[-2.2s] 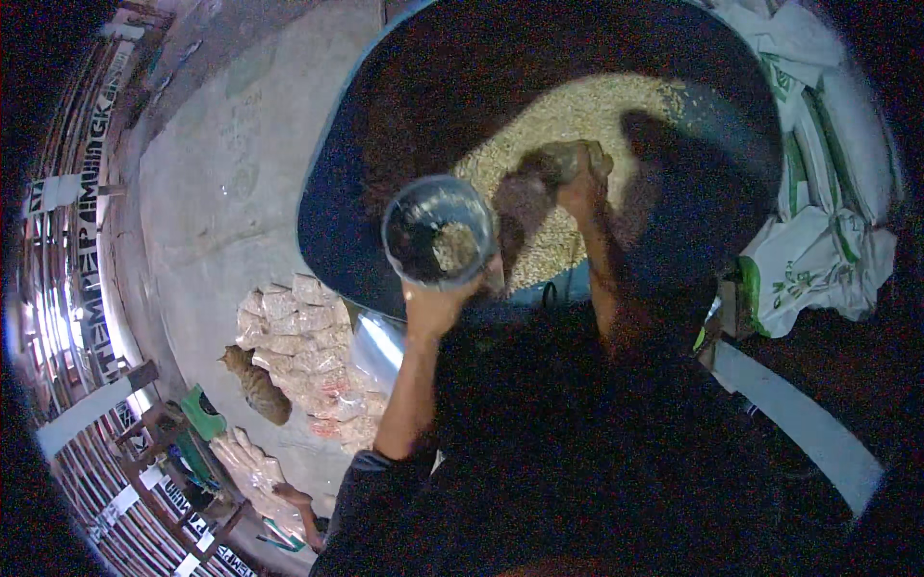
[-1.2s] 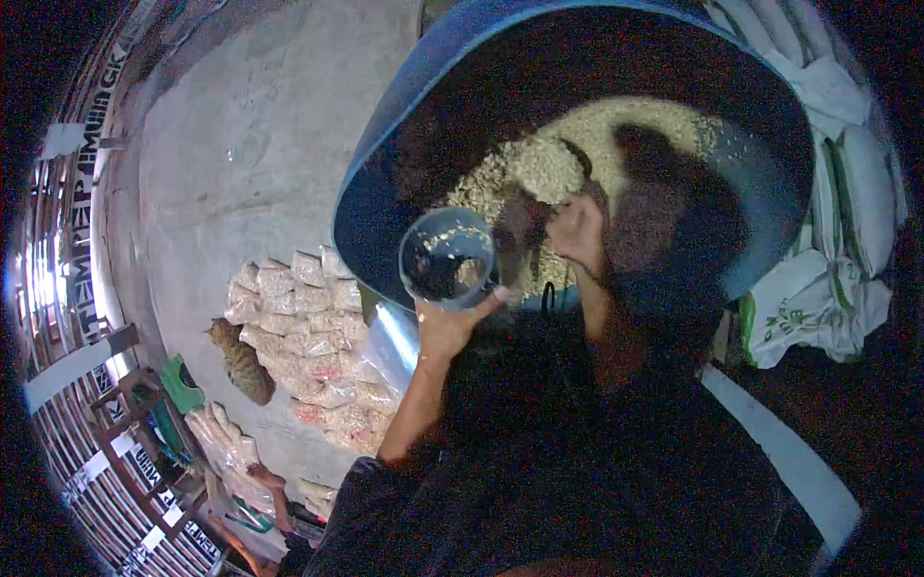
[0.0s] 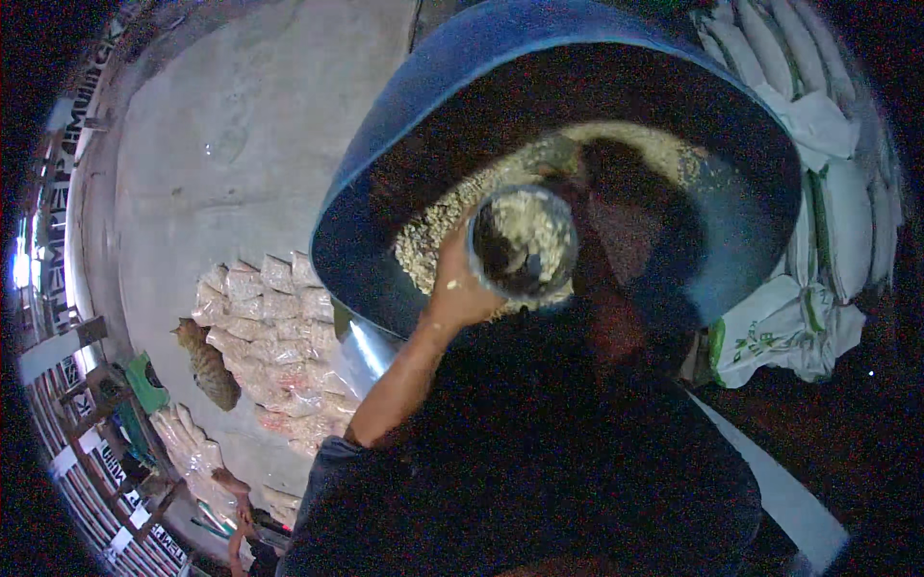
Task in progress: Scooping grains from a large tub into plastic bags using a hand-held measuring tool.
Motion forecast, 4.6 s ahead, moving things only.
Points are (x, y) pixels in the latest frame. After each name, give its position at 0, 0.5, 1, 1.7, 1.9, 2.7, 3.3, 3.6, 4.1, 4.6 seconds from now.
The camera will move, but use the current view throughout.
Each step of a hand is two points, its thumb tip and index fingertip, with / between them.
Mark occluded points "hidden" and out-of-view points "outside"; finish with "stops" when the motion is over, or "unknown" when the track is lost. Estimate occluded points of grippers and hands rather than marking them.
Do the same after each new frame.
gray plastic funnel: (521, 242) (483, 275) (495, 224) (548, 215) (549, 205) (506, 106) (499, 184) stops
translucent measuring cup: hidden hidden (584, 196) (660, 195) (631, 215) (551, 197) stops
clear plastic bag: hidden hidden hidden hidden hidden (584, 265) (588, 325) (570, 321) (569, 324) (584, 242)
left hand: (534, 272)/(505, 201) (496, 292)/(475, 247) (519, 273)/(487, 230) (567, 277)/(554, 218) (600, 283)/(580, 213) (628, 232)/(573, 148) (623, 308)/(619, 277) (587, 294)/(586, 276) (598, 288)/(596, 284) (597, 213)/(592, 175)
right hand: (567, 140)/(570, 120) (509, 121)/(493, 113) (593, 239)/(585, 224) (636, 259)/(695, 204) (631, 244)/(658, 212) (608, 238)/(603, 229) (630, 274)/(615, 263) (604, 303)/(598, 287) (598, 277)/(597, 270) (653, 317)/(694, 279)

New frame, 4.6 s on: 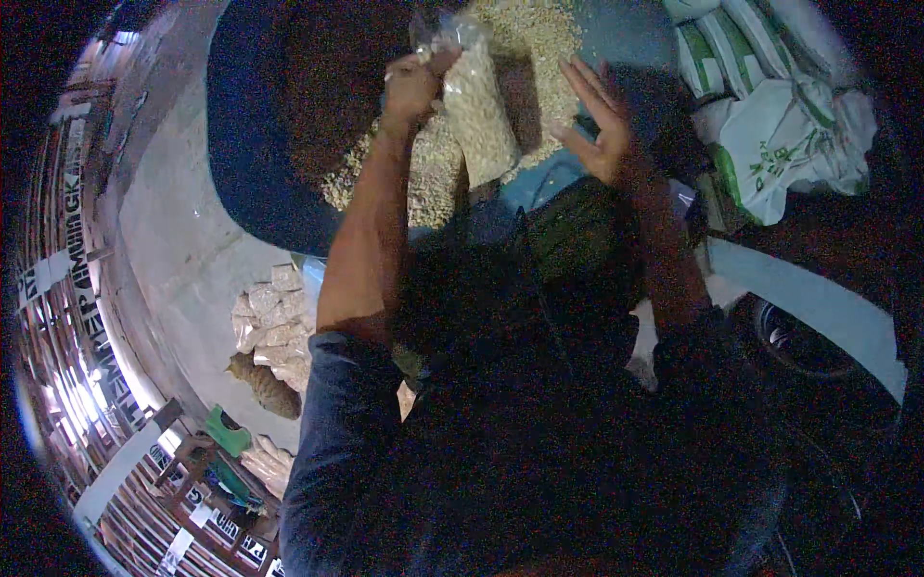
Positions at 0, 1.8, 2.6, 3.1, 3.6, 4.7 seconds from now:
clear plastic bag: (474, 104) (563, 142) (325, 215) (289, 358) hidden hidden
clear plastic bag: hidden hidden hidden hidden (325, 302) (310, 111)
left hand: (462, 72)/(446, 47) (572, 110)/(571, 117) (283, 201)/(287, 185) (257, 353)/(249, 354) (312, 309)/(320, 296) (314, 210)/(305, 193)
right hand: (560, 128)/(567, 63) (607, 90)/(604, 68) (526, 28)/(510, 0) (445, 65)/(435, 49) (338, 284)/(324, 276) outside

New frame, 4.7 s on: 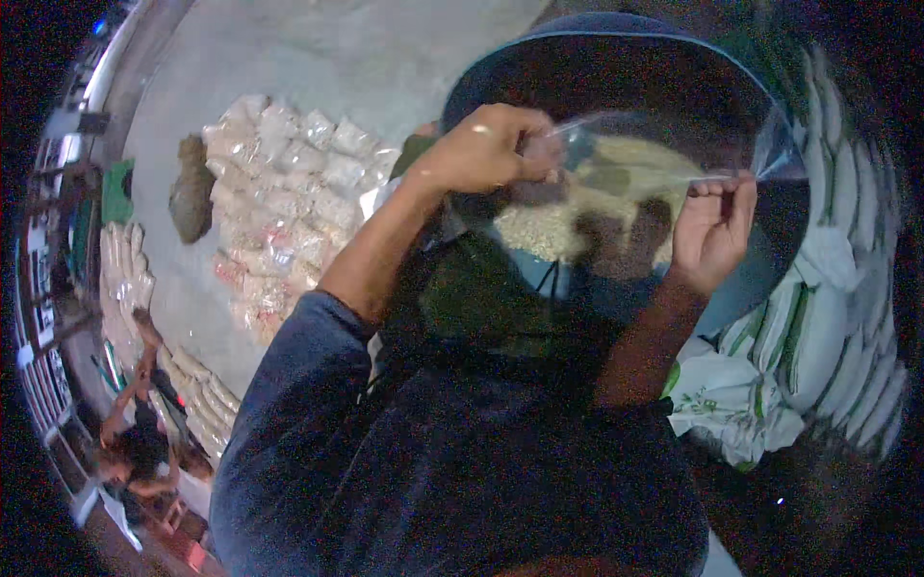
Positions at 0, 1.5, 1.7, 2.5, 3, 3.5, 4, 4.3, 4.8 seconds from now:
gray plastic funnel: (575, 147) (632, 208) (632, 219) (605, 227) (546, 147) (481, 163) (435, 164) (423, 159) (475, 103)
clear plastic bag: (650, 150) (514, 198) (529, 209) (561, 236) (564, 206) (547, 218) (527, 232) (522, 231) hidden
left hand: (552, 177)/(550, 152) (491, 177)/(484, 174) (514, 179)/(507, 179) (558, 219)/(556, 215) (557, 208)/(548, 160) (514, 227)/(500, 184) (475, 231)/(464, 180) (469, 226)/(455, 176) (527, 154)/(502, 71)
right hand: (751, 193)/(745, 176) (617, 239)/(629, 229) (627, 248)/(642, 231) (589, 247)/(640, 217) (702, 201)/(701, 194) (660, 117)/(661, 122) (679, 130)/(678, 130) (506, 108)/(495, 101) (593, 175)/(609, 161)

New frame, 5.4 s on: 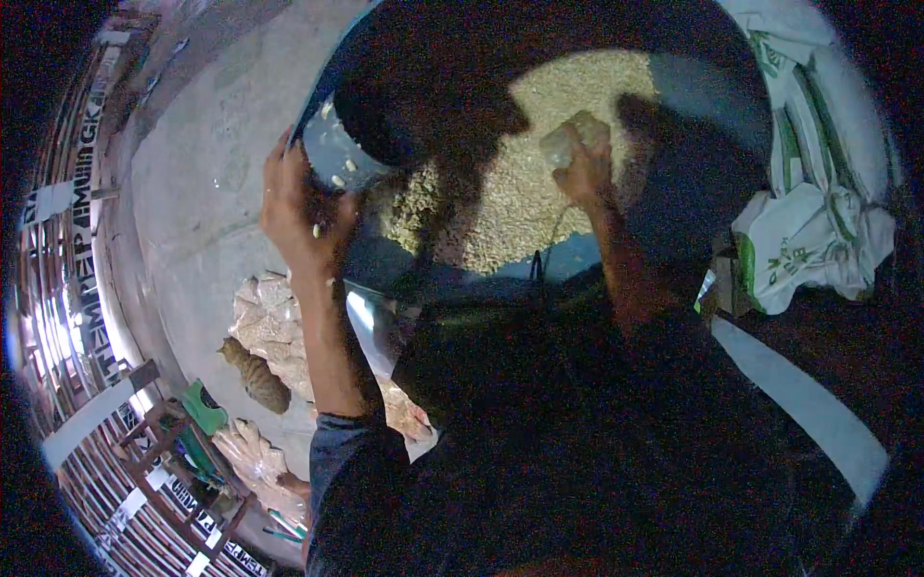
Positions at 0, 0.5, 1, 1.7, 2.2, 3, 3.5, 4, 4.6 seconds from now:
gray plastic funnel: (351, 141) (321, 163) (341, 226) (571, 157) (564, 155) (468, 224) (515, 168) (531, 104) (497, 38)
translucent measuring cup: (573, 140) (587, 149) (513, 159) (622, 136) (623, 100) (488, 137) (542, 122) (619, 120) (527, 153)
left hand: (349, 181)/(305, 129) (342, 187)/(296, 153) (401, 251)/(353, 224) (580, 191)/(563, 147) (568, 215)/(527, 138) (489, 253)/(441, 214) (529, 198)/(500, 150) (558, 172)/(523, 99) (572, 102)/(537, 54)
right hand: (563, 162)/(572, 119) (567, 160)/(583, 126) (546, 163)/(531, 167) (612, 194)/(620, 122) (609, 103)/(642, 69) (505, 144)/(495, 143) (555, 177)/(533, 97) (622, 146)/(630, 98) (588, 156)/(586, 128)

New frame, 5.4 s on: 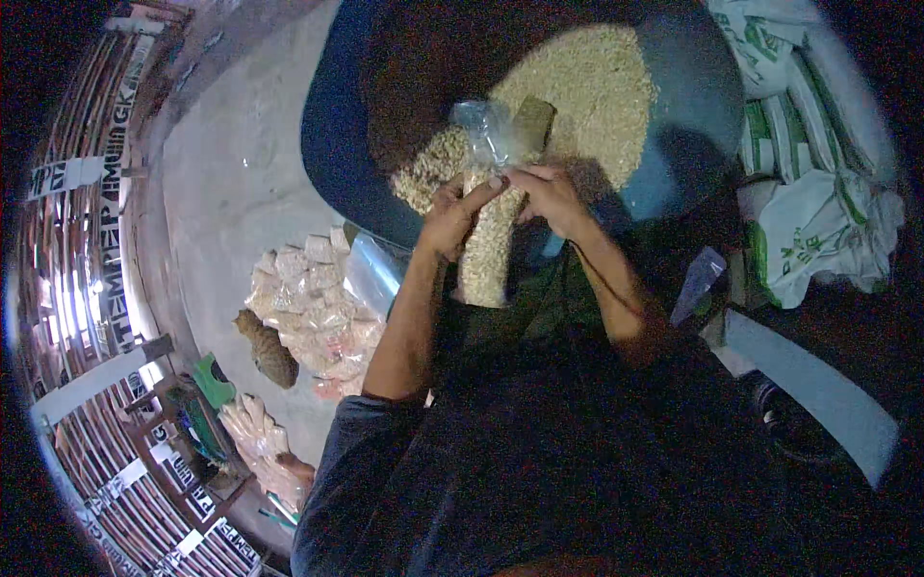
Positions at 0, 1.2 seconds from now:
clear plastic bag: (489, 231) (493, 188)
left hand: (492, 175)/(484, 169) (506, 203)/(470, 151)
right hand: (509, 168)/(501, 173) (516, 156)/(514, 152)

